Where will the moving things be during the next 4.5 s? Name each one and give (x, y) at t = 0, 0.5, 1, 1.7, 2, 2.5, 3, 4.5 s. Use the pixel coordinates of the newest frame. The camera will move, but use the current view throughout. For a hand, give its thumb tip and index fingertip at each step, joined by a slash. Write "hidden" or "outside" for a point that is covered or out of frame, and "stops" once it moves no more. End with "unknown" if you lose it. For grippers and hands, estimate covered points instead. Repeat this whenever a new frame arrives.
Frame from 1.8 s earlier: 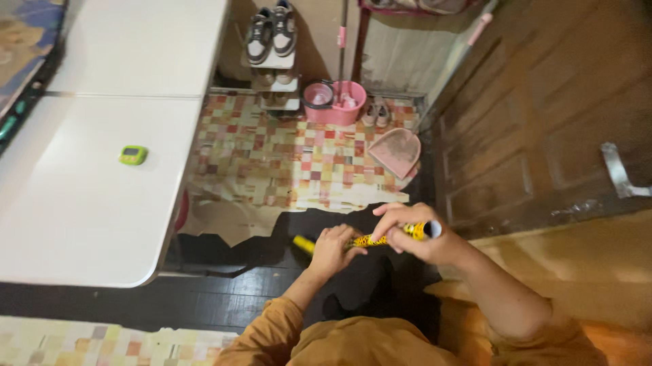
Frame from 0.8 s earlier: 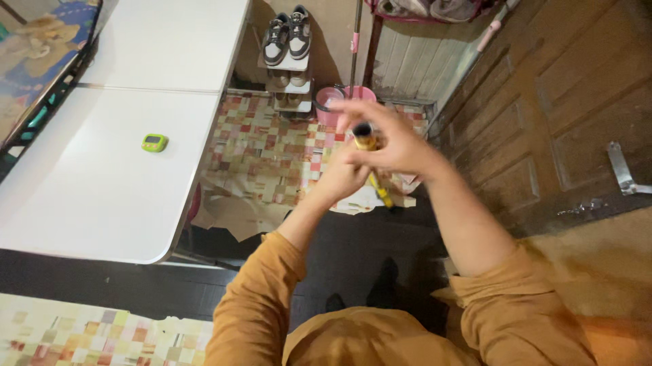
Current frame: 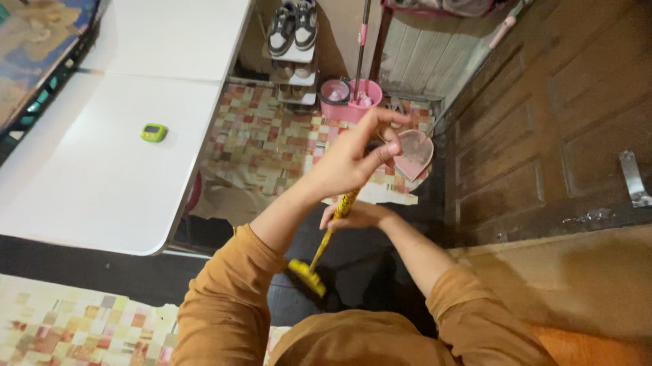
yellow broom with leopard-print handle: (341, 211) (355, 196) (307, 208) (286, 253) (362, 190) (436, 150) (449, 158) (490, 132)
left hand: (396, 149)/(404, 122) (360, 198)/(363, 191) (273, 181)/(282, 166) (323, 257)/(321, 229) (385, 188)/(387, 170) (446, 155)/(451, 142) (444, 187)/(433, 167) (465, 153)/(473, 140)
right hand: (329, 230)/(324, 228) (353, 210)/(358, 204) (312, 220)/(303, 214) (287, 287)/(279, 292) (352, 221)/(348, 223) (487, 141)/(461, 110) (521, 136)/(521, 137) (554, 137)/(555, 124)

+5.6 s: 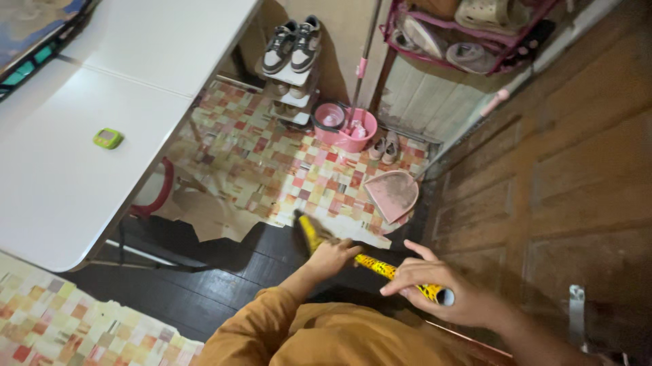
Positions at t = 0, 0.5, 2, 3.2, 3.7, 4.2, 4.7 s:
yellow broom with leopard-print handle: (364, 260) (393, 241) (303, 240) (267, 248) (333, 237) (292, 227) (229, 231)
left hand: (355, 262)/(358, 249) (388, 241)/(395, 228) (315, 237)/(324, 232) (277, 258)/(279, 249) (340, 242)/(346, 233) (307, 238)/(311, 226) (240, 240)/(243, 229)
right hand: (401, 296)/(389, 296) (408, 302)/(389, 295) (257, 296)/(239, 294) (281, 247)/(271, 251) (301, 281)/(285, 282) (311, 241)/(297, 238) (259, 214)/(251, 212)

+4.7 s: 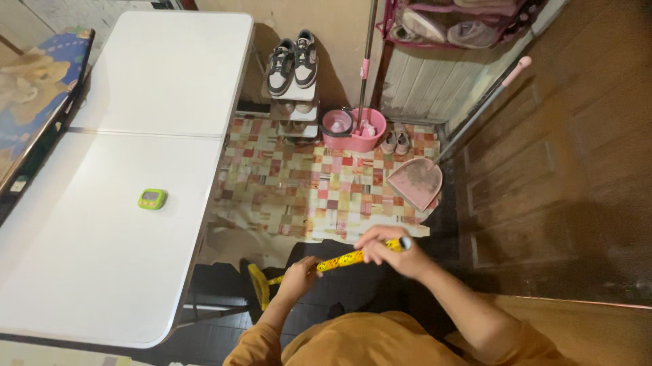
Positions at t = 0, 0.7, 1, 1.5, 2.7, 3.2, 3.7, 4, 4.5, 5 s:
yellow broom with leopard-print handle: (324, 266) (425, 233) (452, 219) (416, 230) (435, 230) (480, 210) (350, 243) (351, 250) (398, 243) (400, 262)
left hand: (323, 272)/(322, 260) (414, 240)/(414, 230) (440, 223)/(440, 212) (406, 242)/(403, 229) (425, 236)/(425, 225) (459, 223)/(460, 210) (349, 256)/(343, 243) (350, 260)/(345, 249) (398, 245)/(398, 235) (397, 267)/(399, 254)
right hand: (373, 242)/(363, 243) (451, 259)/(441, 261) (467, 254)/(455, 256) (494, 196)/(476, 184) (465, 241)/(453, 242) (541, 217)/(534, 187) (392, 180)/(384, 175) (389, 212)/(378, 210) (383, 269)/(375, 266) (415, 272)/(404, 271)

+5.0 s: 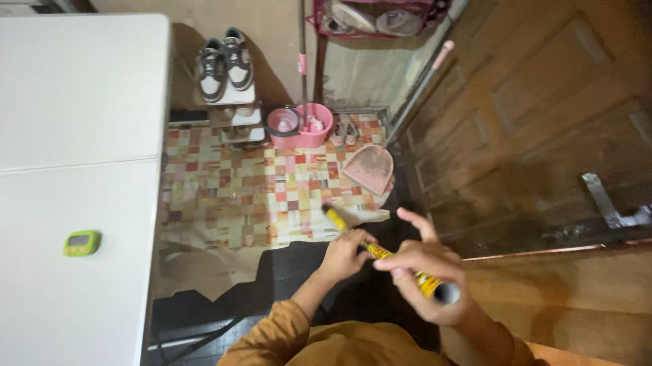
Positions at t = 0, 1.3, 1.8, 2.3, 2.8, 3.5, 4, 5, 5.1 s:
yellow broom with leopard-print handle: (375, 250) (403, 195) (439, 182) (346, 237) (401, 206) (397, 250) (303, 314) (377, 264) (383, 271)
left hand: (371, 253)/(371, 241) (393, 205)/(391, 197) (420, 200)/(414, 187) (334, 246)/(332, 237) (382, 216)/(379, 208) (385, 251)/(384, 236) (307, 315)/(300, 304) (371, 258)/(373, 247) (375, 266)/(374, 253)
right hand: (394, 261)/(384, 262) (420, 206)/(416, 200) (503, 129)/(498, 120) (381, 188)/(372, 189) (455, 194)/(448, 198) (463, 279)/(460, 297) (338, 273)/(330, 281) (390, 341)/(375, 357) (406, 339)/(393, 357)

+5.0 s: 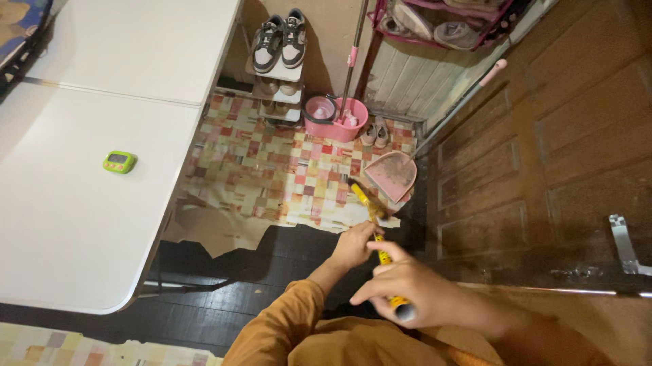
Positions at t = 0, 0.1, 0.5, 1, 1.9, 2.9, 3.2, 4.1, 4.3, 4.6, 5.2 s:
yellow broom with leopard-print handle: (380, 242) (384, 246) (341, 261) (356, 237) (431, 207) (322, 228) (373, 213) (455, 187) (445, 194) (454, 177) (468, 193)
left hand: (375, 244)/(379, 233) (377, 250)/(379, 237) (338, 271)/(333, 259) (346, 248)/(342, 237) (408, 218)/(409, 204) (316, 239)/(310, 229) (361, 226)/(360, 214) (437, 208)/(426, 198) (430, 210)/(420, 201) (435, 193)/(432, 182) (457, 218)/(438, 204)
right hand: (377, 299)/(360, 307) (393, 293)/(377, 301) (396, 234)/(391, 239) (403, 222)/(396, 228) (461, 253)/(452, 258) (361, 209)/(351, 210) (409, 214)/(399, 215) (538, 137)/(528, 140) (501, 159)/(491, 162) (504, 171)/(493, 173) (575, 131)/(545, 131)

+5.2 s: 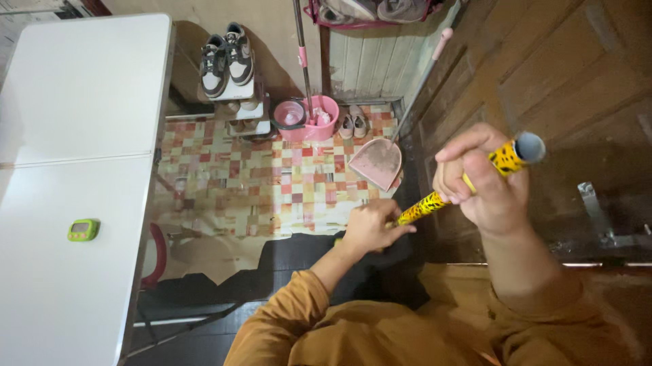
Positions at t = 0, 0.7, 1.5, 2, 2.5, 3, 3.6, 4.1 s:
yellow broom with leopard-print handle: (406, 217) (360, 239) (381, 319) (401, 290) (403, 333) (417, 299) outside (361, 341)
left hand: (414, 230)/(394, 217) (372, 242)/(365, 224) (390, 314)/(383, 290) (382, 301)/(372, 268) (488, 337)/(467, 293) (483, 359)/(466, 329) outside/(464, 363) outside/(401, 361)
right hand: (478, 160)/(452, 158) (359, 237)/(363, 240) (399, 289)/(406, 291) (392, 275)/(392, 268) (380, 294)/(370, 272) (410, 279)/(400, 264) (384, 346)/(362, 320) (346, 325)/(339, 311)

